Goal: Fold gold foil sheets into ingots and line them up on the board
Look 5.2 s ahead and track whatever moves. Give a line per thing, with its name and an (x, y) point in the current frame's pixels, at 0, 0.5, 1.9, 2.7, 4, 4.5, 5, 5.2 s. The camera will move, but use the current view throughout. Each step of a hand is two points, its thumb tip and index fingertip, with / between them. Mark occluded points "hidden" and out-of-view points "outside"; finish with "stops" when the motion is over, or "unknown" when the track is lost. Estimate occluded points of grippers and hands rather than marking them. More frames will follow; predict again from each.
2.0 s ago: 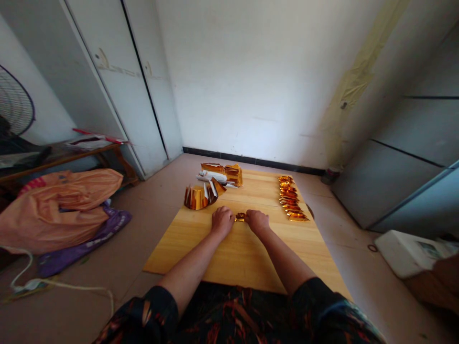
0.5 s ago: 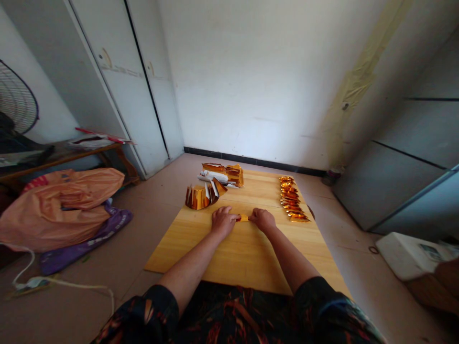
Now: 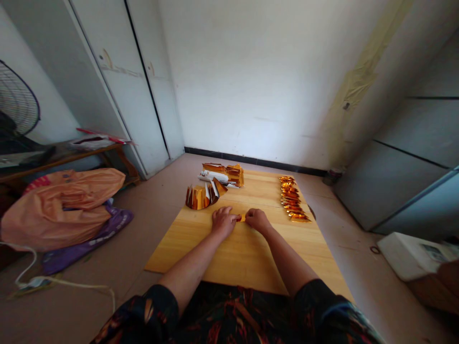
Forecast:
left hand: (235, 218)/(240, 218) (233, 218)/(239, 217) (233, 218)/(239, 217) (234, 221)/(244, 216) (237, 222)/(245, 216) (233, 220)/(239, 208) unknown
right hand: (248, 218)/(245, 219) (238, 220)/(245, 218) (245, 219)/(252, 218) (249, 218)/(246, 220) (255, 222)/(252, 224) (243, 215)/(240, 214) (235, 219)/(239, 214) (238, 218)/(239, 214)

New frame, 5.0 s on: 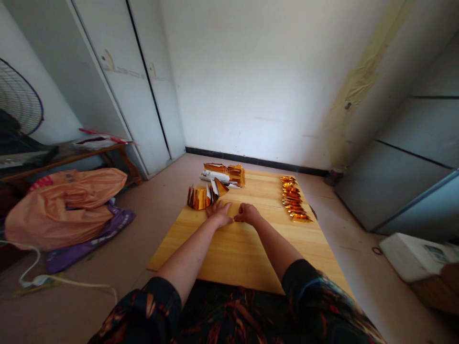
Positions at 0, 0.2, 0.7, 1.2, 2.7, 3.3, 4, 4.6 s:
right hand: (236, 220)/(240, 215) (239, 218)/(240, 214) (244, 215)/(241, 213) (245, 215)/(242, 212) (246, 216)/(246, 221) stops

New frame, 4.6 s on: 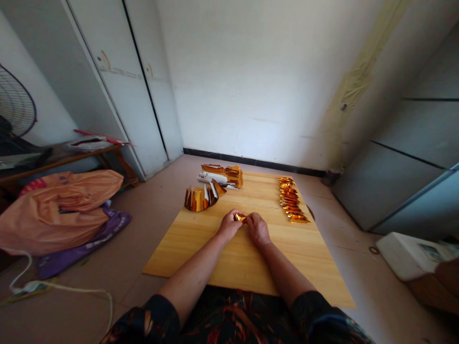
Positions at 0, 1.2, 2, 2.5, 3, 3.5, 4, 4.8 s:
folded gold foil ingot: (241, 218) (239, 218) (241, 218) (241, 218) (241, 218) (250, 222) (306, 228) (298, 224)
left hand: (240, 224)/(243, 215) (241, 222)/(243, 215) (240, 220)/(241, 213) (241, 220)/(239, 210) (244, 222)/(241, 210) (248, 228)/(244, 209) (244, 230)/(244, 213) (243, 229)/(244, 216)
right hand: (248, 217)/(247, 221) (246, 220)/(244, 222) (249, 220)/(248, 218) (250, 222)/(247, 218) (250, 220)/(247, 220) (258, 220)/(254, 224) (314, 230)/(311, 233) (307, 225)/(305, 226)

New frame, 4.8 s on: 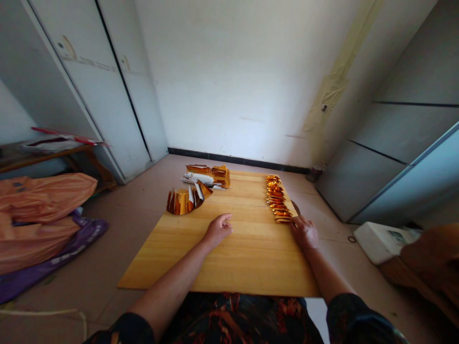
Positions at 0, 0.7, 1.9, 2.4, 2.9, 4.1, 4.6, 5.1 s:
gold foil sheet with white back: hidden hidden hidden (183, 197) (183, 197) (232, 204) (229, 225) (230, 234)
left hand: (231, 230)/(232, 216) (231, 229)/(232, 217) (197, 203)/(195, 203) (193, 199)/(193, 206) (191, 195)/(193, 204) (227, 214)/(228, 216) (243, 235)/(243, 237) (224, 218)/(228, 214)
right hand: (292, 221)/(291, 223) (289, 223)/(292, 226) (235, 233)/(239, 237) (232, 232)/(236, 235) (232, 231)/(236, 235) (238, 208)/(242, 203) (239, 218)/(241, 210) (241, 231)/(239, 223)

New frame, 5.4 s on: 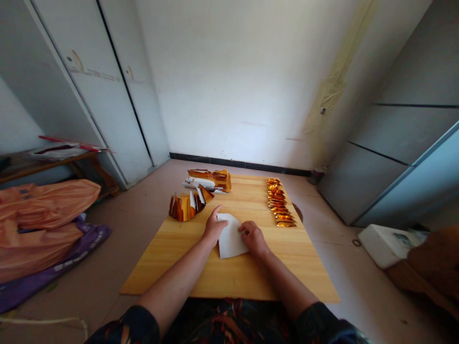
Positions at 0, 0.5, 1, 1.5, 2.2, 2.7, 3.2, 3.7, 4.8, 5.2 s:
gold foil sheet with white back: (232, 237) (230, 235) (231, 238) (230, 237) (233, 224) stops
left hand: (228, 223)/(223, 206) (222, 225)/(231, 216) (224, 237)/(233, 238) (228, 236)/(232, 237) (225, 225)/(226, 228) (221, 224)/(220, 215) (220, 224)/(221, 220) (219, 227)/(224, 218) (226, 228)/(228, 231) (228, 232)/(227, 229)
right hand: (245, 236)/(239, 233) (235, 239)/(232, 239) (238, 259)/(234, 243) (238, 252)/(235, 248) (240, 225)/(238, 220) (240, 221)/(239, 220) (241, 221)/(238, 219) (239, 219)/(240, 215) (239, 224)/(239, 223) (241, 223)/(237, 219)

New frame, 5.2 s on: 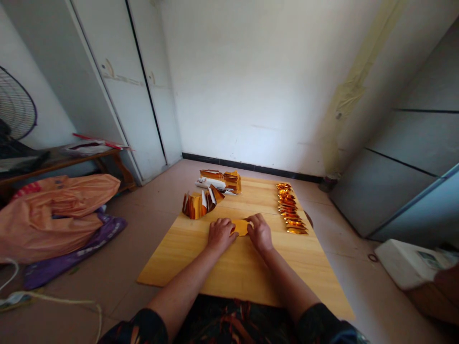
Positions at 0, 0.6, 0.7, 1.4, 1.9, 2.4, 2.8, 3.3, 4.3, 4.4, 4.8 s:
left hand: (236, 233)/(235, 231) (228, 232)/(235, 227) (228, 232)/(235, 227) (231, 236)/(235, 227) (233, 236)/(234, 227) (233, 235)/(236, 228) (236, 235)/(237, 233) (235, 225)/(234, 229) (233, 219)/(232, 220) stops
right hand: (250, 225)/(245, 221) (236, 233)/(237, 231) (236, 234)/(237, 231) (250, 233)/(246, 227) (243, 234)/(241, 235) (244, 233)/(242, 234) (245, 232)/(243, 233) (248, 228)/(245, 229) (247, 220)/(248, 220) (248, 219)/(249, 219) (248, 222)/(248, 223)

